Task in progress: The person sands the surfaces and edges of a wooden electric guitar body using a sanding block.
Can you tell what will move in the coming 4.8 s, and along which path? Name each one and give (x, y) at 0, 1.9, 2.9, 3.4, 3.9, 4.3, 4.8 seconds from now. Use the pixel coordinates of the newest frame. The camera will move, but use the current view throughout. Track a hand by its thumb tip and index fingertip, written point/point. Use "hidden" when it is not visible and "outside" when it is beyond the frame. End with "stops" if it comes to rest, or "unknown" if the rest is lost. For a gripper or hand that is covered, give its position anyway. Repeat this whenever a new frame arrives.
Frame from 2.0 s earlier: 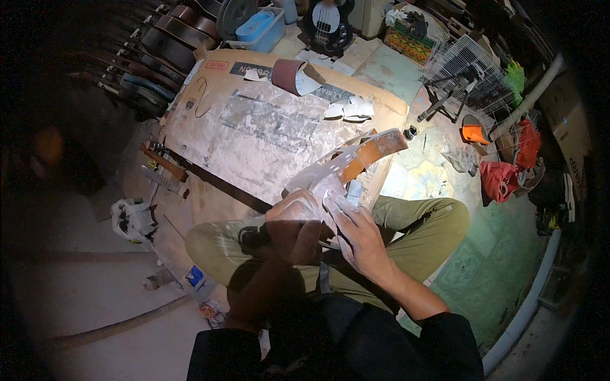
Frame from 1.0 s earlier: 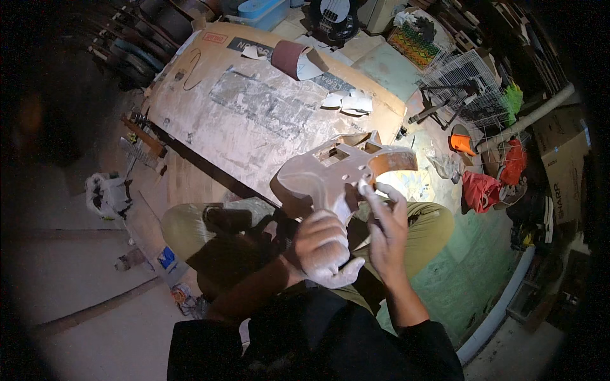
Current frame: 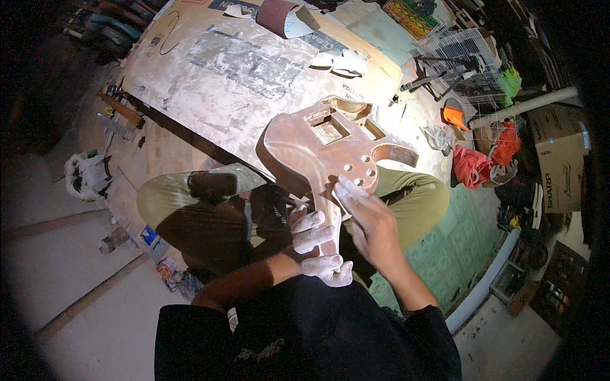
sandpaper-wrapped sanding block: (343, 197) (353, 185) (345, 184) (346, 180) (342, 181) (348, 179) (342, 189)
left hand: (351, 251)/(339, 252) (353, 250)/(341, 243) (347, 246)/(334, 235) (348, 247)/(334, 233) (341, 245)/(330, 230) (343, 246)/(335, 233) (340, 249)/(333, 236)
right hand: (353, 230)/(335, 207) (368, 217)/(353, 185) (353, 210)/(344, 183) (352, 208)/(345, 184) (350, 212)/(341, 186) (355, 218)/(343, 185) (349, 226)/(336, 190)

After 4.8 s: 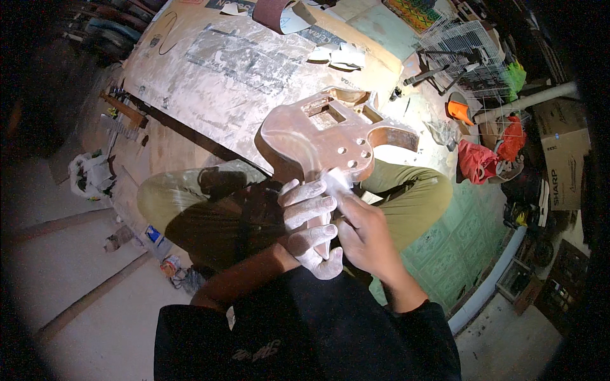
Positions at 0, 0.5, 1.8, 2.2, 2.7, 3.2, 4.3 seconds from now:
wooden electric guitar body: (326, 139) (325, 140) (325, 138) (325, 139) (331, 136) (328, 126) (333, 115)
sandpaper-wrapped sanding block: (336, 182) (336, 186) (360, 159) (348, 165) (329, 168) (333, 155) (326, 144)
left hand: (335, 243)/(325, 229) (338, 242)/(330, 229) (329, 229)/(322, 219) (320, 222)/(312, 210) (326, 212)/(319, 205) (317, 188)/(310, 184) (295, 156)/(279, 135)
right hand: (345, 219)/(330, 182) (357, 217)/(338, 172) (352, 199)/(350, 167) (341, 200)/(338, 166) (326, 198)/(327, 166) (330, 186)/(332, 144) (328, 180)/(324, 133)

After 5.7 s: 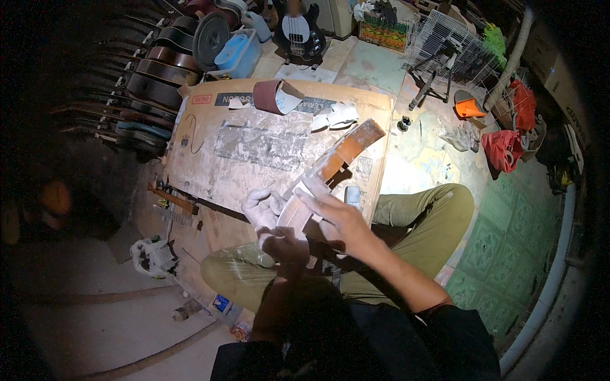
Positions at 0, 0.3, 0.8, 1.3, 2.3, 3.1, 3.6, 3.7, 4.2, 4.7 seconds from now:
wooden electric guitar body: (324, 177) (323, 176) (321, 175) (320, 174) (316, 171) (311, 172) (310, 166) (310, 161) (306, 145) (302, 140)
sandpaper-wrapped sanding block: (313, 190) (312, 190) (309, 187) (312, 193) (304, 191) (302, 200) (297, 201) (322, 206) (345, 204) (337, 207)
left hand: (289, 224)/(280, 205) (286, 220)/(277, 201) (286, 217)/(275, 198) (282, 209)/(270, 191) (303, 258)/(296, 242) (292, 256)/(289, 239) (238, 191)/(231, 164) (225, 178)/(219, 156) (269, 140)/(236, 147) (222, 112)/(207, 104)
right hand: (317, 241)/(300, 206) (318, 237)/(307, 206) (318, 229)/(305, 202) (323, 230)/(307, 201) (322, 217)/(305, 190) (319, 218)/(300, 190) (323, 223)/(299, 196) (339, 228)/(316, 202) (353, 217)/(342, 202) (345, 217)/(334, 205)

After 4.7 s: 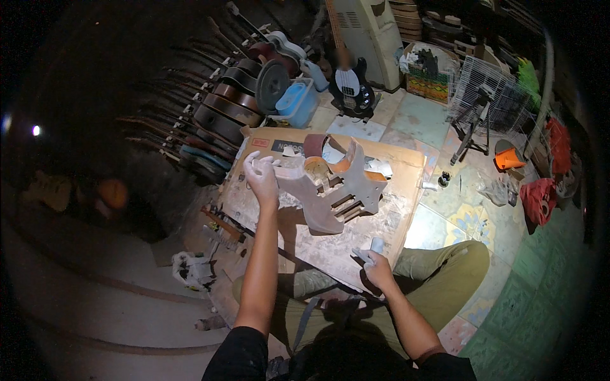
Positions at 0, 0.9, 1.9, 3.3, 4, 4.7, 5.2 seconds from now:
wooden electric guitar body: (334, 192) (329, 191) (330, 198) (340, 221) (340, 217) (353, 244) (361, 249)
sandpaper-wrapped sanding block: (362, 255) (363, 256) (362, 259) (309, 249) (338, 229) (336, 274) (349, 296)
left hand: (269, 161)/(258, 152) (295, 173)/(254, 152) (246, 175)/(260, 174) (304, 280)/(311, 261) (323, 269)/(319, 246) (370, 310)/(343, 287) (375, 319)/(355, 294)
right hand: (368, 266)/(360, 253) (371, 263)/(363, 252) (368, 265)/(361, 254) (322, 280)/(313, 257) (347, 253)/(338, 233) (370, 290)/(341, 272) (380, 299)/(353, 285)

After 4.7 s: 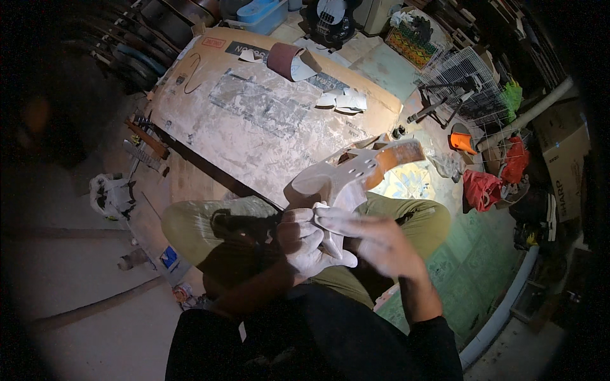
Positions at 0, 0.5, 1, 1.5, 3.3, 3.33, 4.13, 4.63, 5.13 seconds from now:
wooden electric guitar body: (343, 179) (342, 185) (340, 186) (340, 186) (340, 176) (340, 176) (337, 150) (324, 124) (292, 121)
sandpaper-wrapped sanding block: (324, 214) (339, 243) (349, 212) (349, 206) (331, 198) (331, 200) (371, 194) (343, 189) (349, 185)
left hand: (354, 260)/(330, 231) (349, 267)/(334, 238) (358, 268)/(326, 242) (361, 270)/(326, 242) (329, 221)/(314, 198) (329, 217)/(312, 194) (304, 162)/(281, 144) (321, 127)/(299, 121) (275, 134)/(260, 136)
right hand: (362, 239)/(334, 213) (376, 251)/(346, 231) (376, 237)/(350, 225) (369, 241)/(347, 224) (358, 232)/(333, 201) (359, 237)/(332, 206) (389, 229)/(370, 199) (347, 203)/(343, 189) (348, 195)/(343, 180)

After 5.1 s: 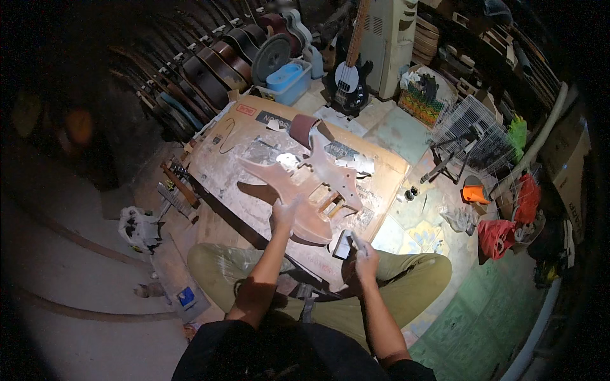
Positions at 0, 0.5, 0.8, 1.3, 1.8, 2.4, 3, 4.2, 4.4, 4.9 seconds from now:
wooden electric guitar body: (310, 186) (300, 198) (305, 191) (298, 203) (291, 187) (315, 203) (290, 199) (242, 195) (284, 192) (285, 200)
left hand: (294, 197)/(282, 198) (272, 201)/(284, 204) (277, 198)/(293, 198) (268, 211)/(295, 206) (281, 207)/(270, 187) (283, 210)/(284, 201) (279, 210)/(271, 199) (214, 172)/(211, 173) (212, 179)/(219, 178) (247, 232)/(235, 220)
right hand: (356, 252)/(353, 239) (365, 245)/(362, 237) (365, 242)/(361, 239) (361, 236)/(357, 237) (363, 245)/(359, 237) (364, 243)/(360, 241) (363, 243)/(358, 238) (293, 159)/(296, 159) (297, 147)/(298, 148) (295, 203)/(289, 190)

